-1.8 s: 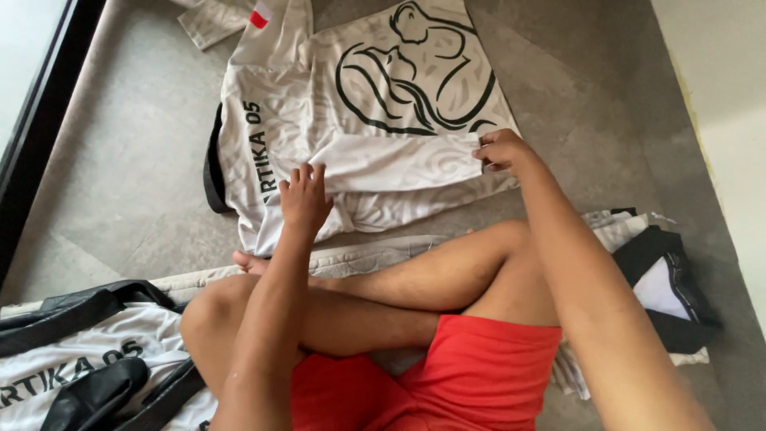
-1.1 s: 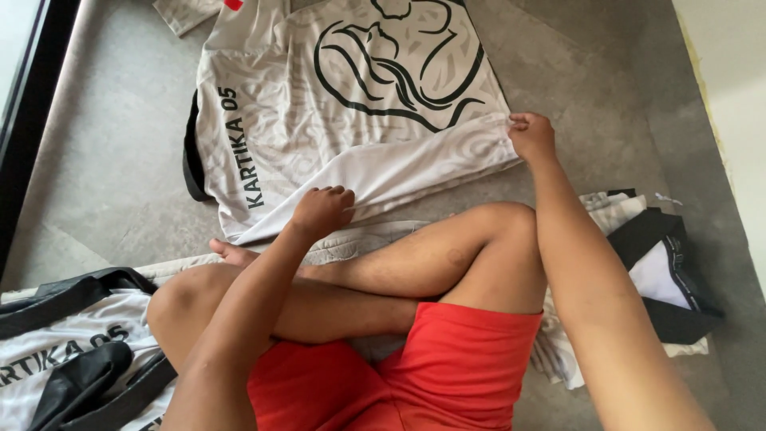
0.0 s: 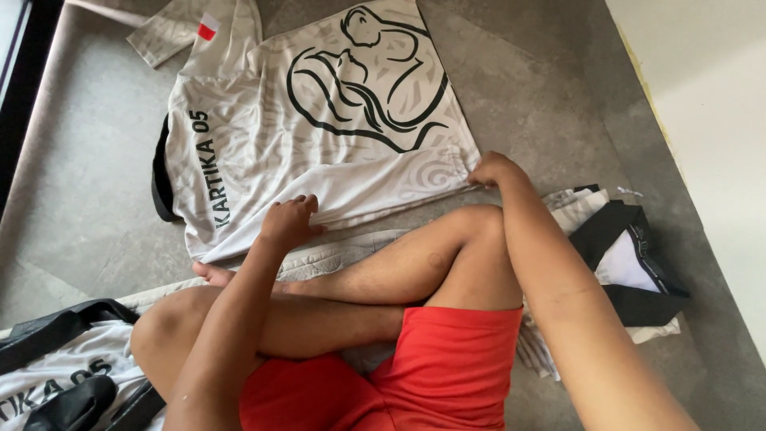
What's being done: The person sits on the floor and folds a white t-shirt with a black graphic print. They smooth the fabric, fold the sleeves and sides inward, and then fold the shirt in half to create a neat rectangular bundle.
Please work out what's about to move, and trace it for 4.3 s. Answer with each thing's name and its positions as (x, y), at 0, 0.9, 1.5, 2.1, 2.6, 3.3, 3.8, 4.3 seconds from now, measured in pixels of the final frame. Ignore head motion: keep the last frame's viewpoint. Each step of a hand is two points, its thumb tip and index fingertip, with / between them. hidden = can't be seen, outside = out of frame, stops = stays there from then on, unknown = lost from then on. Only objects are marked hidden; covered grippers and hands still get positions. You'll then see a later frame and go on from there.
white long-sleeved shirt with black graphic: (314, 129) (315, 130) (315, 129) (320, 121) (318, 123) (315, 127) (320, 107) (311, 104)
left hand: (321, 230)/(313, 214) (327, 226)/(325, 219) (328, 234)/(326, 225) (316, 242)/(313, 218) (295, 236)/(288, 225) (268, 236)/(266, 232) (255, 174)/(249, 180) (241, 139)/(235, 140)
right hand: (467, 182)/(476, 183) (465, 176)/(480, 176) (464, 199)/(462, 187) (441, 187)/(439, 185) (443, 182)/(443, 186) (444, 178)/(449, 175) (463, 134)/(462, 137) (370, 129)/(364, 109)

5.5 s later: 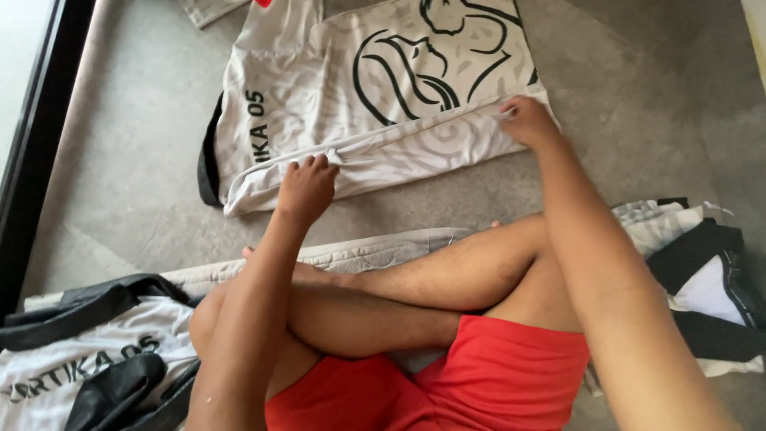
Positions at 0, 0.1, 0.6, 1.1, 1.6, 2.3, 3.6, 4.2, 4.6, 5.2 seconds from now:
white long-sleeved shirt with black graphic: (373, 93) (375, 94) (372, 94) (374, 108) (375, 117) (375, 118) (385, 145) (354, 135) stops
left hand: (324, 181)/(331, 172) (334, 187)/(337, 177) (346, 193)/(342, 183) (340, 212)/(335, 204) (321, 184)/(313, 176) (302, 190)/(292, 173) (306, 166)/(290, 145) (287, 131)/(267, 100) (291, 130)/(275, 105) (297, 121)/(279, 97)
right hand: (503, 124)/(500, 114) (538, 112)/(542, 101) (538, 115)/(550, 114) (537, 142)/(563, 135) (456, 155)/(453, 148) (432, 201)/(421, 182) (415, 186)/(413, 175) (283, 91)/(275, 73) (266, 72)/(261, 55) (282, 44)/(298, 10)

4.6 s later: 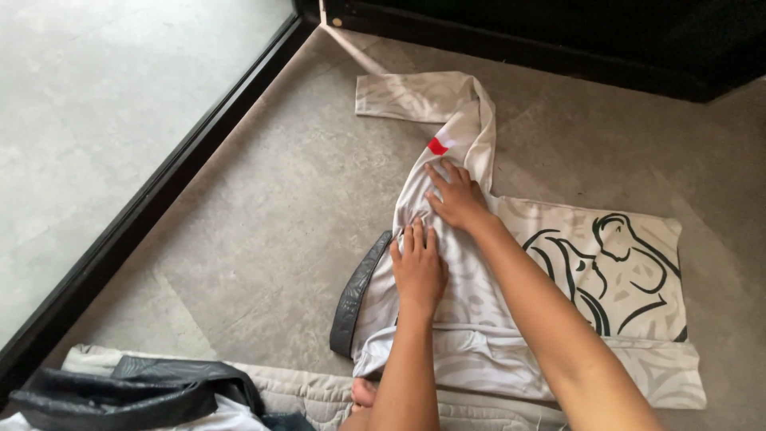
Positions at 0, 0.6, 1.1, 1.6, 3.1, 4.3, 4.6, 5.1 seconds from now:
white long-sleeved shirt with black graphic: (509, 287) (510, 295) (508, 299) (514, 300) (549, 343) outside outside (565, 344)
left hand: (440, 261)/(430, 231) (453, 258)/(439, 226) (449, 262)/(435, 239) (449, 253)/(438, 240) (489, 384)/(457, 367) outside outside (463, 360)/(460, 344)
right hand: (427, 194)/(424, 174) (459, 179)/(483, 154) (599, 239)/(584, 208) (514, 273)/(525, 266) (520, 415)/(516, 404) outside outside outside/(539, 422)

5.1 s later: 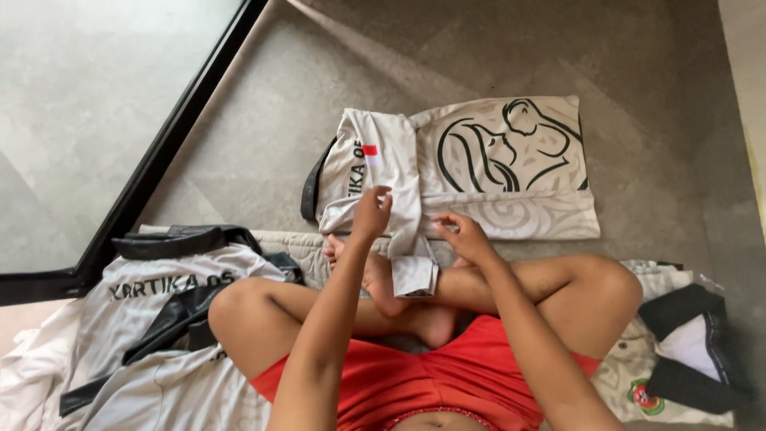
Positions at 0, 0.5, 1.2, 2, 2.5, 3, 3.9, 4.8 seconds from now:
white long-sleeved shirt with black graphic: (450, 170) (449, 169) (447, 159) (454, 149) (461, 152) (462, 160) (457, 173) (456, 174)
left hand: (389, 199)/(389, 192) (392, 171)/(374, 149) (360, 134)/(353, 135) (402, 216)/(393, 213) (419, 243)/(414, 234) (279, 232)/(279, 226) (407, 259)/(405, 244) (431, 258)/(425, 242)
right hand: (433, 227)/(431, 219) (431, 159)/(429, 146) (419, 122)/(423, 123) (423, 221)/(426, 208) (434, 253)/(439, 235) (440, 260)/(432, 248) (418, 265)/(419, 241) (431, 260)/(435, 232)

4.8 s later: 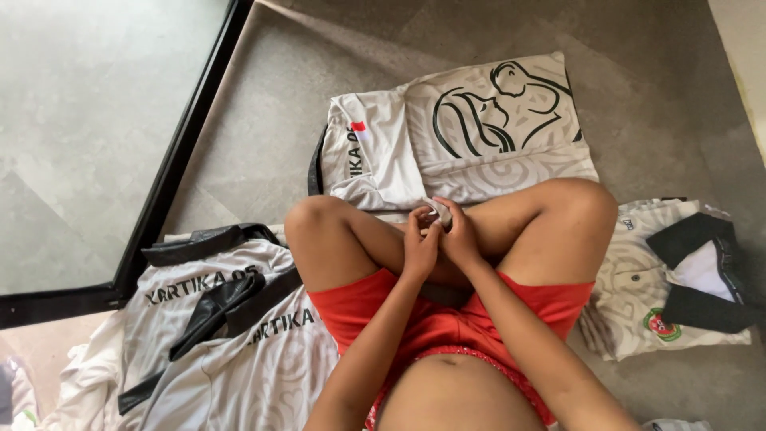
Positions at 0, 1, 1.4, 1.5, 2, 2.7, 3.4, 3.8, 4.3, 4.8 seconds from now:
white long-sleeved shirt with black graphic: (449, 138) (452, 128) (456, 121) (458, 121) (459, 127) (448, 150) (446, 147) (451, 150) (457, 161) (447, 156)
left hand: (437, 222)/(429, 208) (439, 203)/(433, 175) (443, 163)/(440, 159) (448, 152)/(442, 154) (471, 110)/(447, 124) (427, 71)/(420, 74) (429, 71)/(425, 64) (416, 71)/(410, 68) (419, 133)/(418, 126) (422, 127)/(408, 104)
right hand: (437, 223)/(437, 196) (460, 200)/(448, 190) (455, 175)/(454, 145) (463, 157)/(460, 137) (486, 96)/(485, 104) (560, 58)/(557, 65) (548, 58)/(542, 47) (548, 60)/(549, 53) (576, 110)/(576, 104) (523, 130)/(524, 99)

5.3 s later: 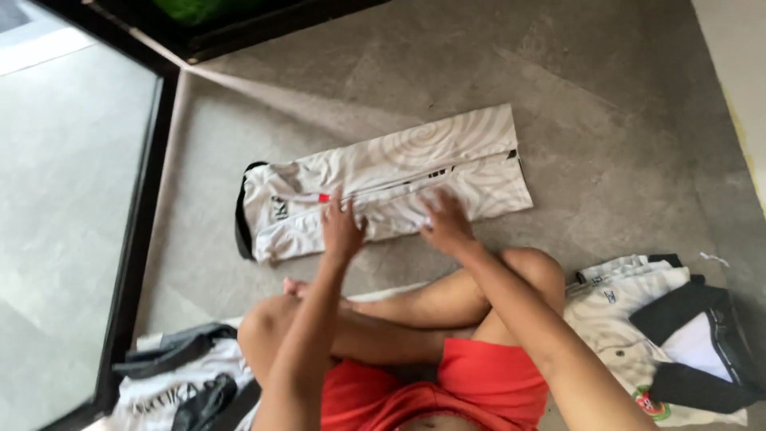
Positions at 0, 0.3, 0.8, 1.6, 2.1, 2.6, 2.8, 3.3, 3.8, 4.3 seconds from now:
pile of white shirts with black collars: (186, 389) (186, 389) (186, 389) (186, 389) (186, 389) outside outside outside outside outside
left hand: (363, 221)/(351, 196) (394, 292)/(385, 291) (414, 361)/(409, 347) (409, 356)/(411, 346) (359, 405)/(366, 392) (294, 430)/(234, 426) (290, 418)/(243, 414) outside outside outside
right hand: (422, 222)/(416, 197) (418, 263)/(416, 251) (385, 343)/(386, 318) (364, 324)/(373, 304) (285, 368)/(283, 353) (197, 404)/(214, 364) (247, 367)/(275, 334) outside/(206, 400) outside/(187, 404) (226, 383)/(237, 357)

